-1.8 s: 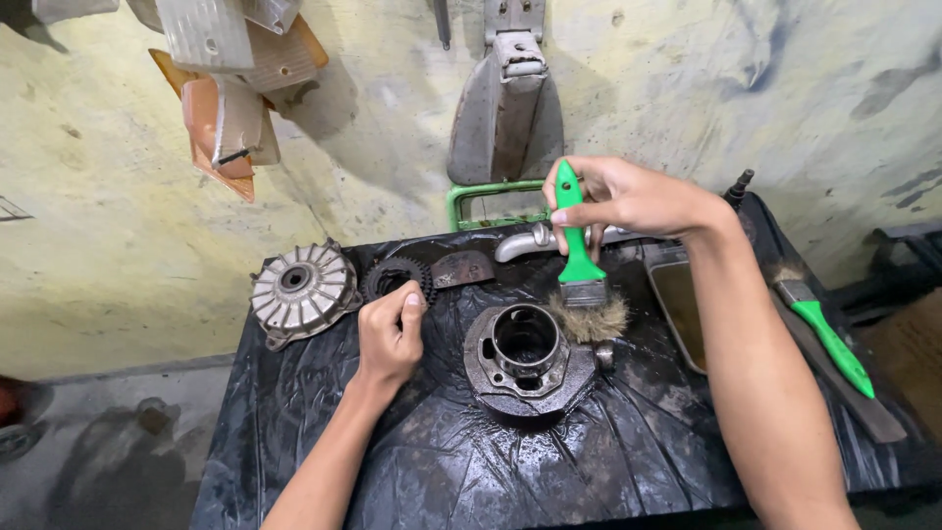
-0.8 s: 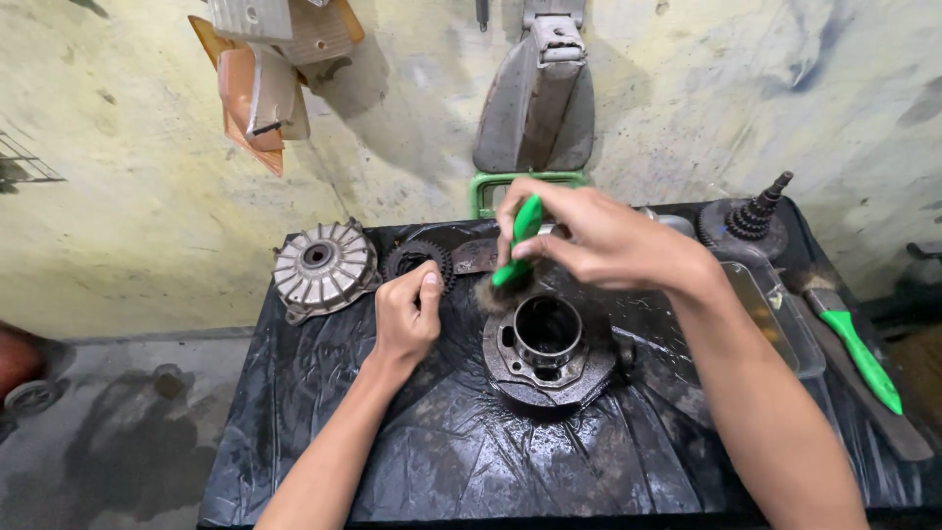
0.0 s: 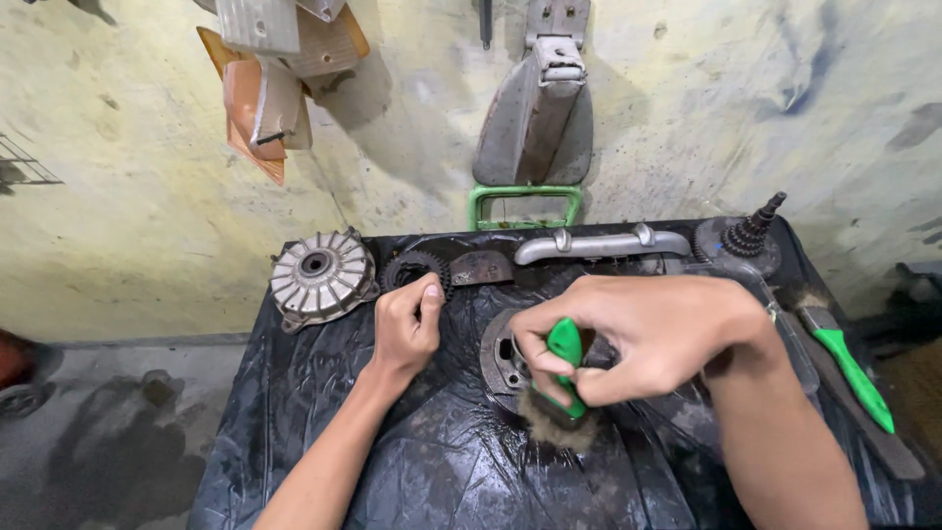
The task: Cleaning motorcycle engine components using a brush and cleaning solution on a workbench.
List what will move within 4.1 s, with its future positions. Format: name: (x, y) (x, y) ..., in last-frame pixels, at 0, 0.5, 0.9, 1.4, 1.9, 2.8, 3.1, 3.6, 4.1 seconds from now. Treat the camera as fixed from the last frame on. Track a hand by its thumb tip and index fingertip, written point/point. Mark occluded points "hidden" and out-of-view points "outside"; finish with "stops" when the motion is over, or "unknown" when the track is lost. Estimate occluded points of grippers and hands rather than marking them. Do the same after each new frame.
green-handled paintbrush: (562, 386) (579, 367) (632, 287) (610, 262) (560, 246) (558, 385) (622, 327) (595, 344) (608, 282)
right hand: (587, 387)/(575, 374) (591, 352)/(590, 339) (623, 255)/(612, 244) (593, 230)/(581, 213) (542, 224)/(536, 205) (552, 372)/(548, 378) (599, 308)/(600, 311) (575, 335)/(570, 330) (585, 253)/(584, 248)

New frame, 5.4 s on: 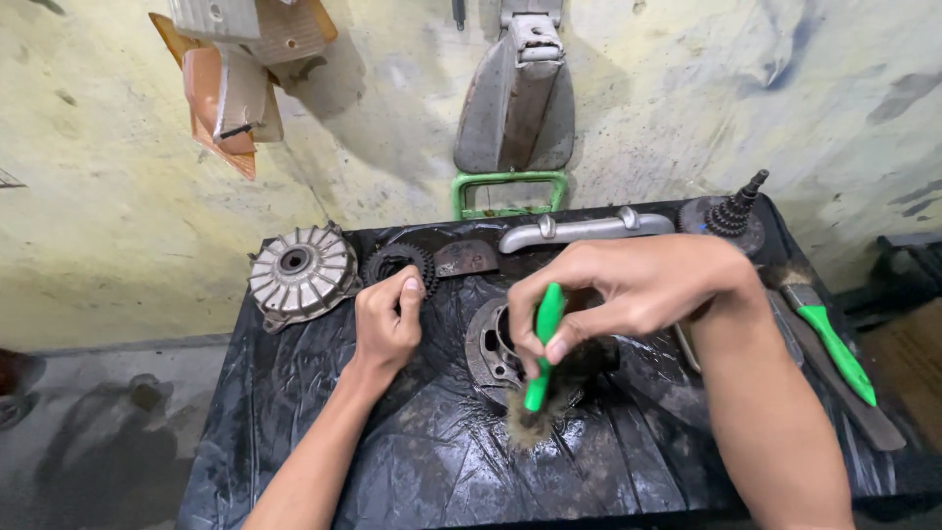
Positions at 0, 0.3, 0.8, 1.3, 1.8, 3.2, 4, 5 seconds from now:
green-handled paintbrush: (540, 371) (605, 298) (621, 303) (610, 375) (665, 362) (698, 373) (686, 336) (586, 236)
right hand: (543, 359)/(536, 361) (585, 276)/(581, 278) (599, 286)/(579, 290) (632, 343)/(638, 318) (709, 344)/(726, 334) (752, 363)/(781, 361) (733, 314)/(751, 302) (577, 187)/(578, 173)

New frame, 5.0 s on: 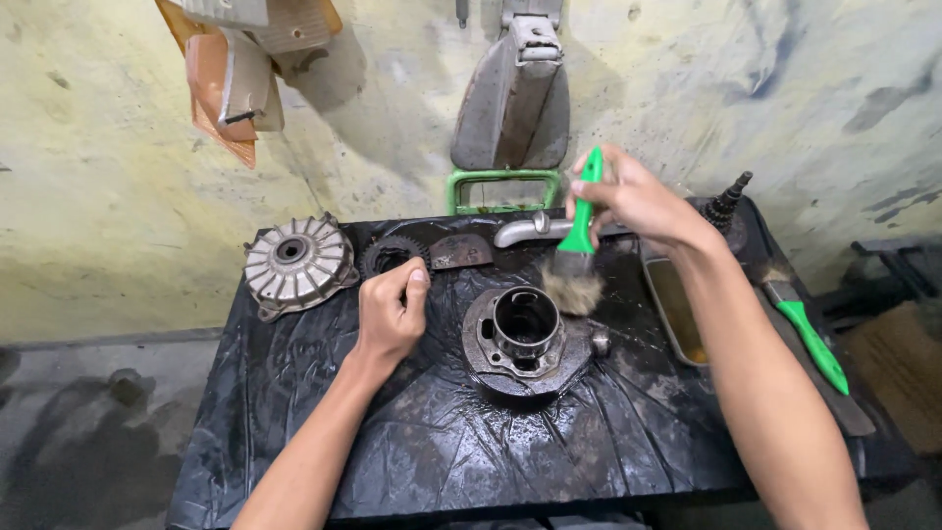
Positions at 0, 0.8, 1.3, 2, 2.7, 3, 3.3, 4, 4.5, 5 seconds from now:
green-handled paintbrush: (580, 233) (588, 239) (579, 230) (515, 225) (499, 343) (539, 339) (557, 335) (585, 299) (594, 284) (595, 261)
right hand: (573, 184)/(574, 171) (580, 190)/(577, 174) (569, 195)/(562, 168) (514, 198)/(509, 173) (483, 325)/(471, 320) (528, 318)/(512, 324) (557, 309)/(531, 320) (575, 286)/(552, 287) (578, 268)/(572, 270) (588, 237)/(574, 227)

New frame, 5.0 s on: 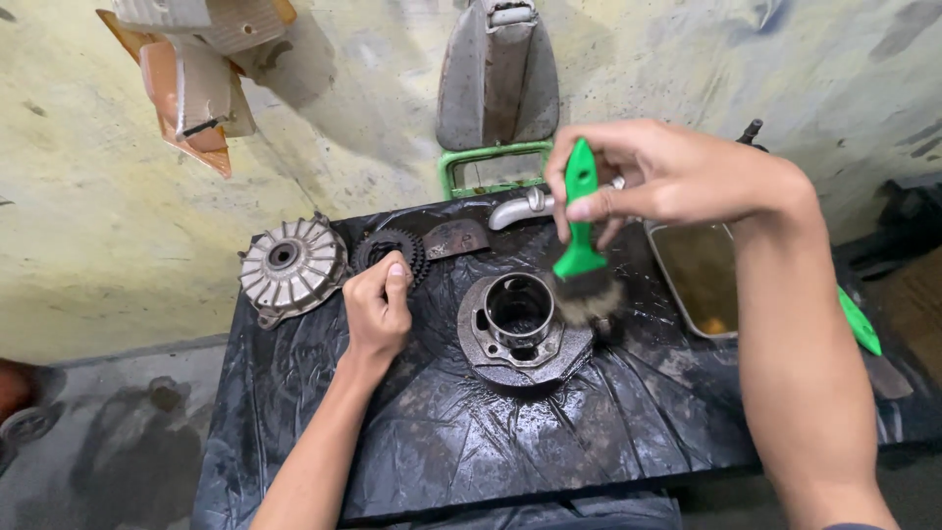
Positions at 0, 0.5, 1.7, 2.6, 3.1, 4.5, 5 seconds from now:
green-handled paintbrush: (581, 240) (576, 215) (626, 313) (642, 349) (650, 354) (646, 340) (677, 358)
left hand: (396, 265)/(403, 294) (396, 267)/(403, 296) (398, 269)/(403, 297) (412, 271)/(415, 300) stops
right hand: (571, 215)/(557, 205) (564, 191)/(559, 181) (648, 270)/(670, 254) (679, 327)/(707, 313) (694, 332)/(714, 320) (688, 313)/(699, 302) (726, 345)/(757, 347)

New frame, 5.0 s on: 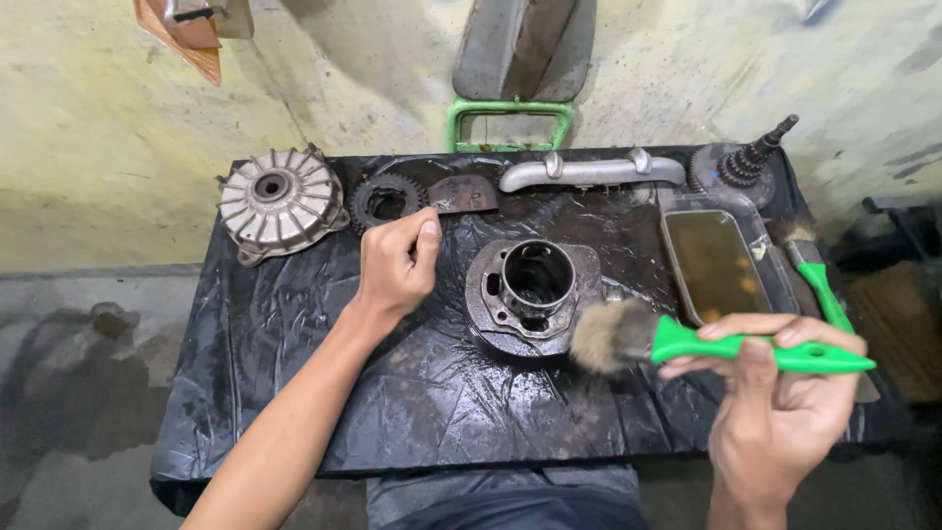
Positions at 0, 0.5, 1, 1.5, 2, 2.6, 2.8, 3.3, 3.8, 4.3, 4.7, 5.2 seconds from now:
green-handled paintbrush: (704, 346) (688, 341) (699, 347) (651, 370) (838, 297) (786, 287) (806, 286) (771, 305) (733, 324) (702, 352) (647, 363) (667, 342)
right hand: (759, 338)/(790, 344) (735, 327)/(765, 337) (752, 346)/(785, 345) (697, 391)/(717, 378) (867, 299)/(891, 313) (805, 293)/(825, 299) (830, 289)/(856, 306) (835, 329)/(870, 347) (792, 346)/(838, 366) (748, 371)/(802, 390) (679, 386)/(701, 395) (707, 352)/(739, 358)

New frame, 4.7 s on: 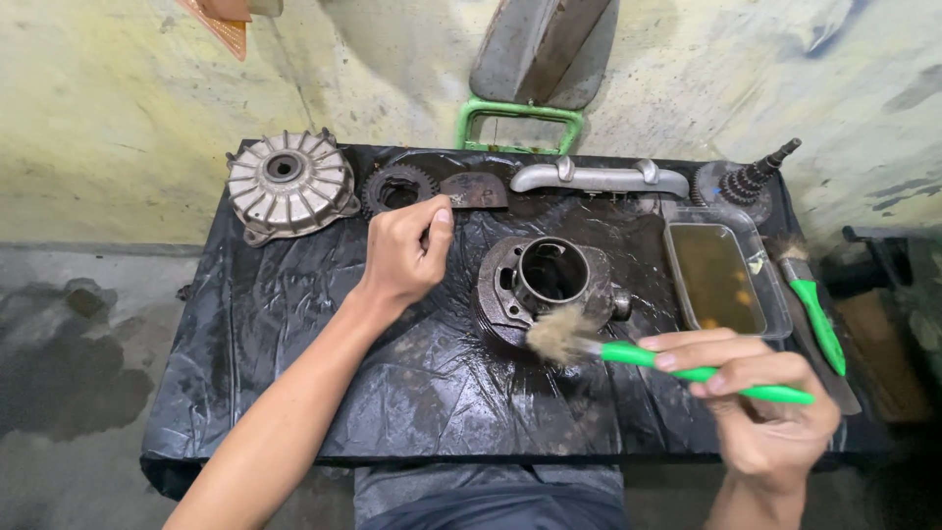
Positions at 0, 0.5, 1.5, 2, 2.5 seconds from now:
green-handled paintbrush: (662, 362) (678, 345) (700, 289) (609, 217) (573, 212)
right hand: (693, 386)/(714, 395) (716, 356)/(748, 363) (746, 279)/(765, 282) (636, 205)/(653, 201) (579, 194)/(588, 192)

